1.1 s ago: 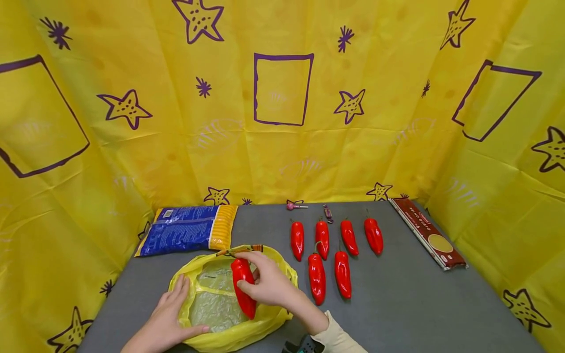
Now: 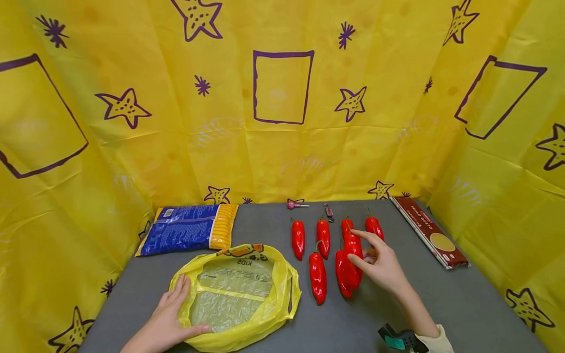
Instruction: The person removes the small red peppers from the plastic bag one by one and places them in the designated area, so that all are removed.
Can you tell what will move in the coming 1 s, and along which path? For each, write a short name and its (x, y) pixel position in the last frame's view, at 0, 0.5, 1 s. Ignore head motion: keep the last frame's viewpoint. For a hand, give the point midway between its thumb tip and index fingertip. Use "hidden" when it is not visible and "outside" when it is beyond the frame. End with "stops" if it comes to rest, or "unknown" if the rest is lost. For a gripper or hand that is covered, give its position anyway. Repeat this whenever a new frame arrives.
small red pepper: (353, 263) (370, 271) (371, 276)
right hand: (347, 247) (364, 257) (366, 262)

